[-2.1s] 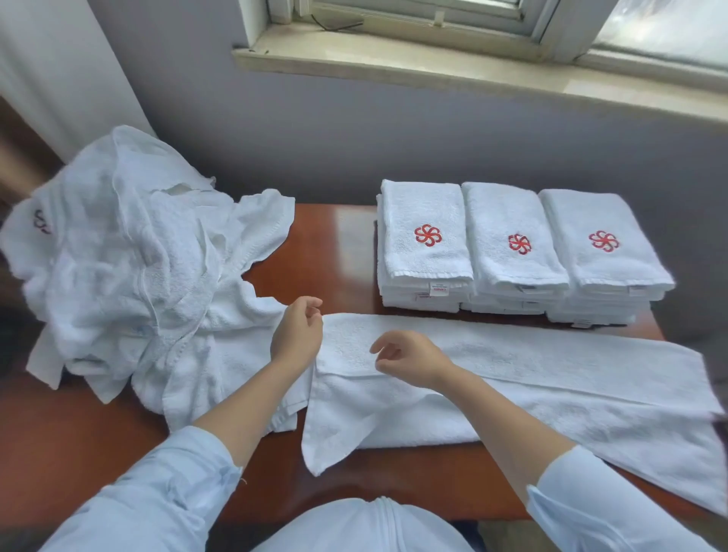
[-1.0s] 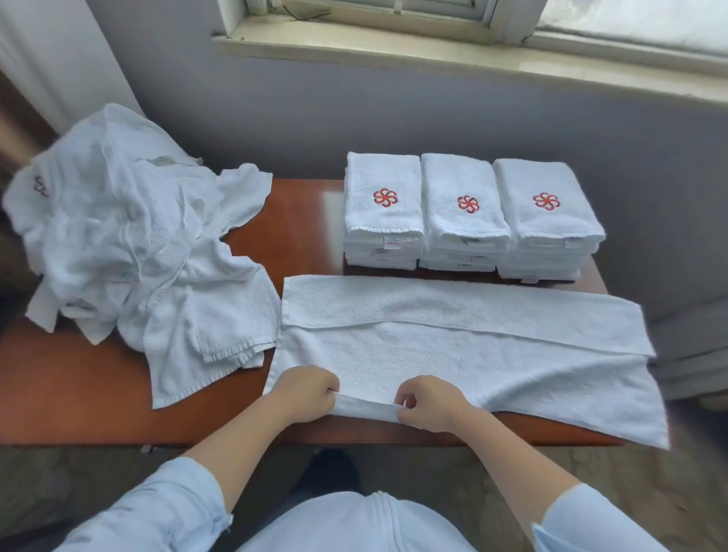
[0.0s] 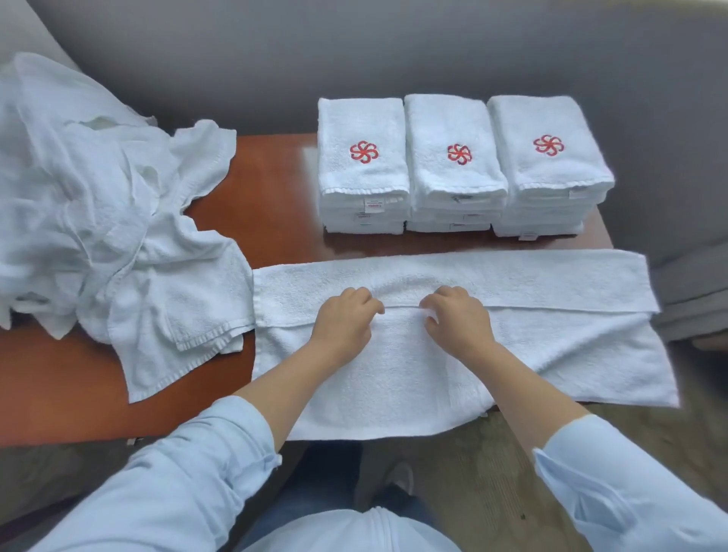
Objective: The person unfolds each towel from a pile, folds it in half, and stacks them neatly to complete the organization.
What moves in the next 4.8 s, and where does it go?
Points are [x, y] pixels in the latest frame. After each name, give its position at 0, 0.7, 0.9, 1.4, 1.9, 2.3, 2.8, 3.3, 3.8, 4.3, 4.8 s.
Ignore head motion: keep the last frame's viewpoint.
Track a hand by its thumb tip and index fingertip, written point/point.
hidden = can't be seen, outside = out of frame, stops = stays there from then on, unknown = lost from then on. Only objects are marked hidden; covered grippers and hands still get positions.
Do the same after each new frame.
white towel with purple flower: [455, 336] [437, 332] [439, 337] [454, 337] [464, 348] [471, 347] [473, 310] [460, 300] [441, 300] [438, 307] [469, 312]
left hand: [358, 315]/[380, 303] [347, 304]/[369, 297] [352, 319]/[366, 311] [340, 376]/[337, 332] [312, 443]/[304, 385] [281, 403]/[285, 401] [273, 300]/[275, 300] [275, 280]/[294, 266] [389, 297]/[409, 284] [509, 338]/[536, 331] [549, 355]/[563, 339]
right hand: [435, 312]/[423, 302] [451, 298]/[442, 297] [447, 312]/[438, 313] [417, 383]/[411, 351] [409, 437]/[400, 405] [430, 396]/[422, 392] [430, 296]/[414, 287] [413, 285]/[409, 279] [467, 336]/[484, 285] [579, 384]/[588, 347] [651, 401]/[618, 374]

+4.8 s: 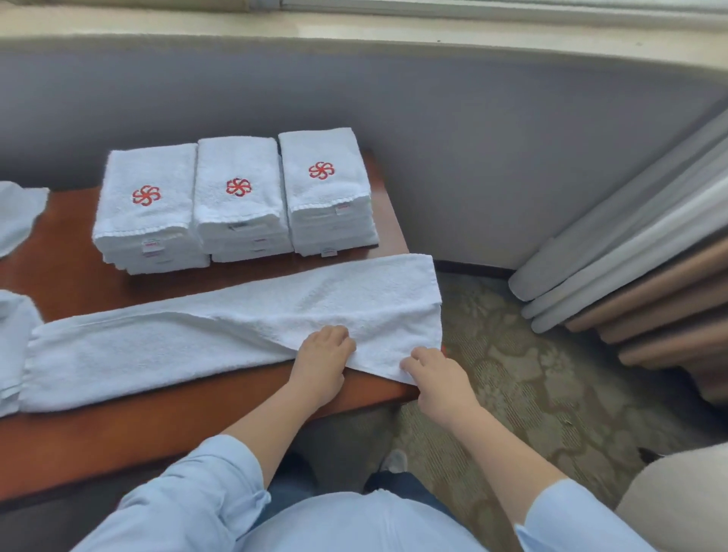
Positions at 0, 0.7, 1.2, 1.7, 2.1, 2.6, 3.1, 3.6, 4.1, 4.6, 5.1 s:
white towel with purple flower: [250, 332] [246, 316] [241, 310] [239, 324] [258, 318] [256, 319] [209, 323] [209, 321] [223, 311] [308, 300] [316, 302]
left hand: [334, 362]/[351, 343] [350, 269]/[348, 272] [354, 271]/[358, 256] [344, 299]/[341, 269] [271, 337]/[256, 310] [110, 380]/[95, 353] [38, 364]/[30, 336] [61, 334]/[52, 332] [145, 280]/[149, 292] [223, 301]/[235, 291] [268, 344]/[257, 294]
right hand: [431, 388]/[406, 368] [433, 266]/[423, 254] [421, 266]/[413, 247] [385, 303]/[381, 270] [332, 324]/[315, 289] [202, 354]/[186, 321] [114, 364]/[112, 334] [97, 374]/[111, 339] [140, 330]/[131, 312] [273, 303]/[277, 279] [280, 335]/[270, 284]

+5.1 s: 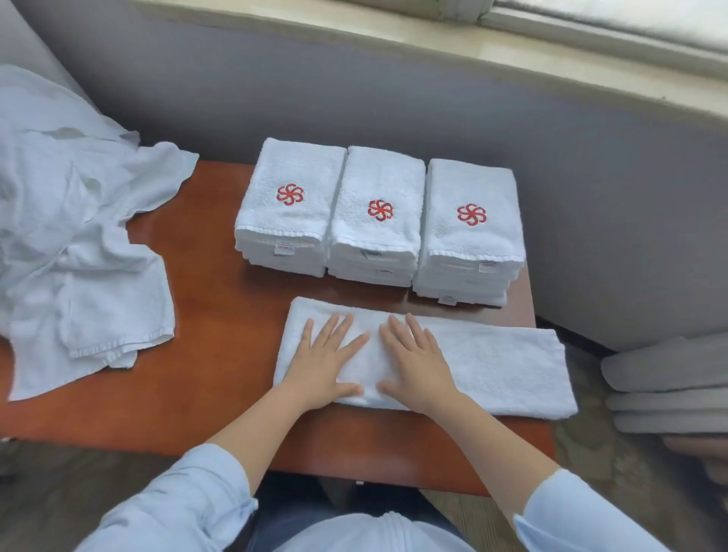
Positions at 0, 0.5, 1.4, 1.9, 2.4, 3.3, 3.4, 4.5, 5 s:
white towel with purple flower: [427, 359] [400, 364] [318, 362] [311, 362] [317, 361] [253, 352] [236, 350] [237, 350] [242, 348]
left hand: [364, 384]/[367, 327] [339, 387]/[337, 321] [310, 393]/[320, 334] [411, 396]/[417, 357] [433, 365]/[422, 349] [243, 287]/[231, 305] [218, 287]/[207, 306] [198, 307]/[230, 294] [212, 309]/[230, 293]
right hand: [380, 381]/[382, 322] [349, 391]/[371, 321] [335, 376]/[367, 340] [442, 390]/[478, 362] [446, 380]/[442, 364] [299, 322]/[292, 297] [281, 329]/[277, 297] [237, 352]/[271, 315] [243, 357]/[269, 317]

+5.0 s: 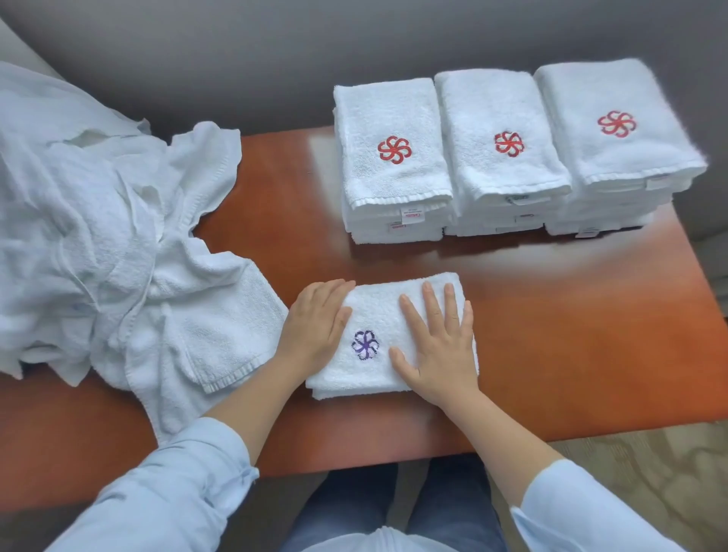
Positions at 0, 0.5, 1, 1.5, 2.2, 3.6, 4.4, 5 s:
white towel with purple flower: [389, 337] [413, 349] [445, 351] [442, 361] [443, 194] [386, 153] [397, 132] [397, 132]
left hand: [346, 304]/[348, 281] [401, 368]/[380, 317] [403, 380]/[422, 313] [402, 383]/[431, 323] [386, 227]/[411, 135] [350, 169]/[345, 112] [155, 301]/[118, 257] [32, 289]/[1, 251]
right hand: [394, 346]/[404, 297] [448, 337]/[454, 280] [489, 379]/[505, 334] [489, 403]/[503, 327] [518, 233]/[524, 114] [436, 156]/[426, 112] [233, 241]/[188, 216] [83, 246]/[48, 213]

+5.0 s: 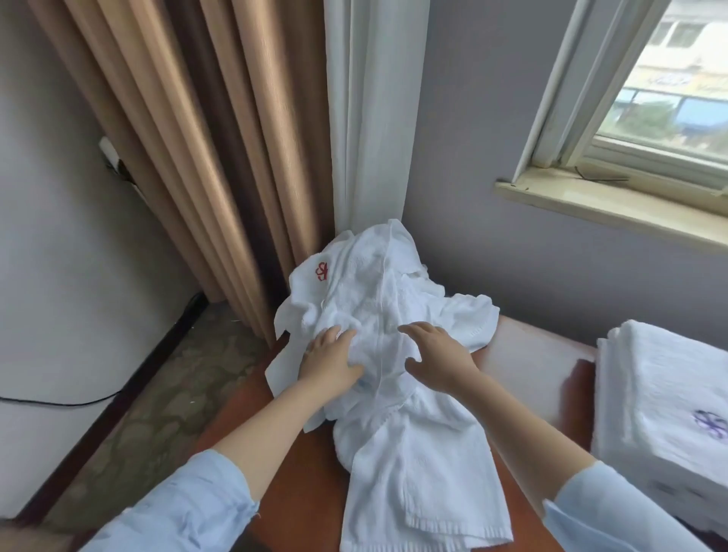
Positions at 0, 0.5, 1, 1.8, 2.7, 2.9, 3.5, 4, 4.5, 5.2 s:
white towel with red flower: [370, 307] [370, 307] [375, 310] [373, 315] [377, 333] [383, 354] outside outside outside outside
left hand: [360, 362]/[354, 326] [368, 307]/[357, 282] [363, 282]/[365, 287] [357, 286]/[358, 288] [373, 309]/[378, 324] [387, 344]/[400, 352] outside outside outside outside
right hand: [410, 356]/[399, 323] [385, 287]/[378, 265] [396, 279]/[376, 267] [387, 300]/[378, 261] [410, 351]/[422, 353] [424, 394]/[436, 398] outside outside outside outside

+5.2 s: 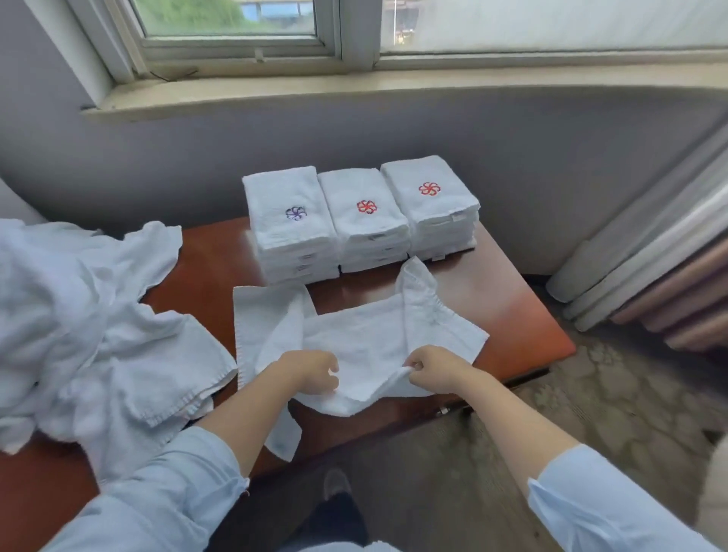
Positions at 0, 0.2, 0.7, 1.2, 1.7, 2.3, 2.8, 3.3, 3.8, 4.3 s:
white towel with red flower: [353, 347] [354, 361] [361, 357] [400, 351] [407, 352] [430, 308] [427, 304] [418, 318] [401, 336] [414, 336]
left hand: [334, 377]/[335, 375] [347, 359]/[354, 346] [407, 343]/[416, 318] [460, 324]/[458, 306] [425, 298]/[427, 285] [454, 240]/[465, 235] [427, 225]/[423, 227] [443, 255]/[445, 247] [464, 322]/[459, 302] [494, 328]/[489, 299]
right hand: [418, 375]/[406, 382] [416, 352]/[412, 356] [459, 337]/[441, 326] [519, 330]/[517, 332] [467, 290]/[448, 283] [500, 208]/[489, 214] [512, 200]/[501, 205] [519, 230]/[513, 230] [513, 301]/[488, 292] [530, 315]/[512, 297]

